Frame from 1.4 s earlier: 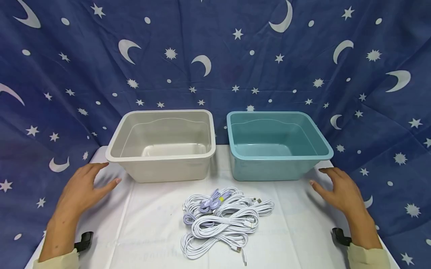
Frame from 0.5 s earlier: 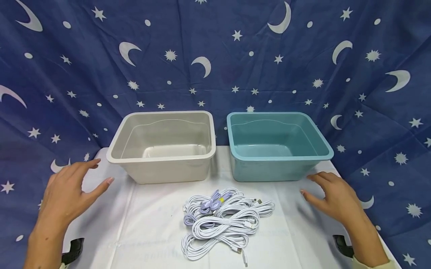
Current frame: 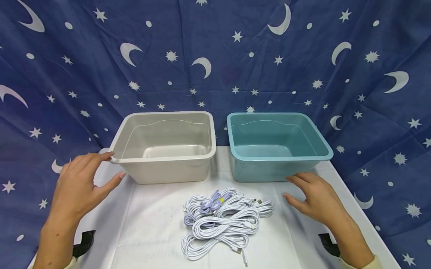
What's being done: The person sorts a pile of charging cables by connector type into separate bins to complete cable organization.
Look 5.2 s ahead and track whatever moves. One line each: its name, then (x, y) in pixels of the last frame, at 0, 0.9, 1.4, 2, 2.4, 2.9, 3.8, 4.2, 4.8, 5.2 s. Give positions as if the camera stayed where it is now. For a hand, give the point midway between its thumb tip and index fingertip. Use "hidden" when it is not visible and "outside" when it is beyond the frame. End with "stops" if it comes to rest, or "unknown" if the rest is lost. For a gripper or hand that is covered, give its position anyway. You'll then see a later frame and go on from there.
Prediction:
small purple cable with yellow tie: (220, 201) (220, 201) (220, 201) (220, 201) (219, 202) (217, 202) (212, 184) (208, 176) (200, 161) (195, 154)
left hand: (117, 166) (148, 158) (159, 155) (159, 160) stops
right hand: (285, 188) (246, 189) (231, 190) (220, 192) (219, 198) (220, 200) (215, 181) (212, 172) (205, 157) (200, 151)

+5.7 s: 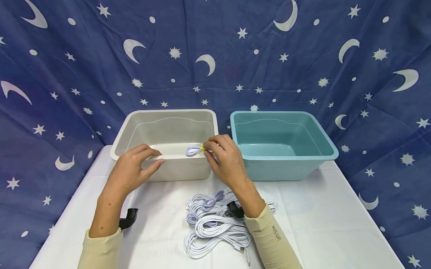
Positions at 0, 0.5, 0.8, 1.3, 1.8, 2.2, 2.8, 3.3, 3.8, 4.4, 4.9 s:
small purple coiled cable: (214, 200) (214, 200) (214, 200) (214, 200) (213, 199) (213, 200) (212, 198) (209, 190) (205, 165) (207, 152) (208, 147)
right hand: (204, 147) (211, 152) (214, 162) (210, 181) (215, 195) (216, 200) (216, 197) (209, 189) (206, 165) (207, 152) (209, 146)

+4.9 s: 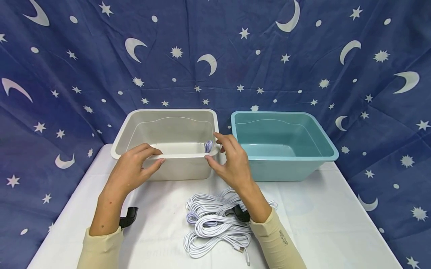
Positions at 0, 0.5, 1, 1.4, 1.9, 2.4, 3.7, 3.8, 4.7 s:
small purple coiled cable: (209, 147) (175, 152) stops
small purple cable with yellow tie: (195, 219) (195, 219) (195, 219) (195, 219) (195, 219) hidden hidden hidden (191, 195)
right hand: (210, 146) (211, 154) (206, 165) (196, 178) (189, 199) (188, 223) (187, 214) (186, 214) (185, 195)

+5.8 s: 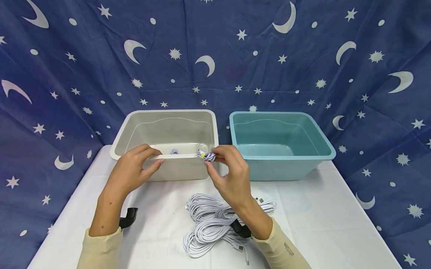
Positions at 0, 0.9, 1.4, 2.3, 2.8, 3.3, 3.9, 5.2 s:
thick white coiled cable: (222, 227) (222, 227) (222, 227) (222, 227) (222, 227) (222, 227) (222, 229) (235, 225)
left hand: (161, 159) (161, 159) (161, 159) (167, 158) (180, 156) (207, 156) (238, 156) (245, 158)
right hand: (209, 156) (213, 147) (214, 151) (214, 168) (223, 183) (227, 205) (227, 225) (239, 220)

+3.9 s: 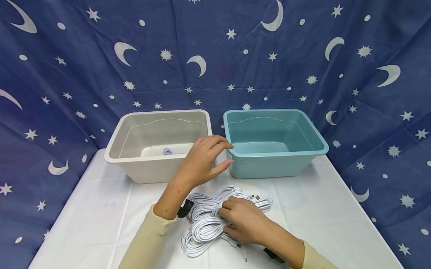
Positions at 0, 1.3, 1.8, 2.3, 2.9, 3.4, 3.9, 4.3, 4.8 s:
thick white coiled cable: (217, 227) (229, 222) (245, 196) (264, 174) (273, 156) (278, 148) (279, 147) hidden hidden
right hand: (223, 223) (234, 217) (246, 194) (262, 172) (276, 153) (280, 146) (280, 145) (279, 147) (267, 154)

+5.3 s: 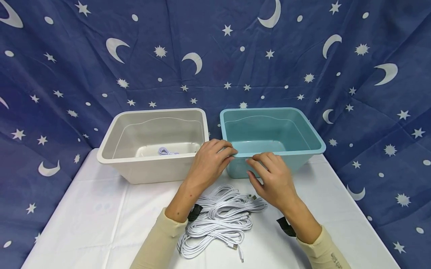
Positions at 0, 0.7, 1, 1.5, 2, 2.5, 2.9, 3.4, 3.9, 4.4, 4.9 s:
long white coiled cable: (240, 204) (240, 204) (240, 204) (237, 205) (239, 204) (239, 203) (242, 197) (249, 190) (255, 180) (261, 170) (268, 160)
right hand: (247, 166) (236, 190) (238, 201) (240, 207) (242, 206) (244, 203) (246, 198) (251, 189) (257, 181) (263, 170) (272, 160)

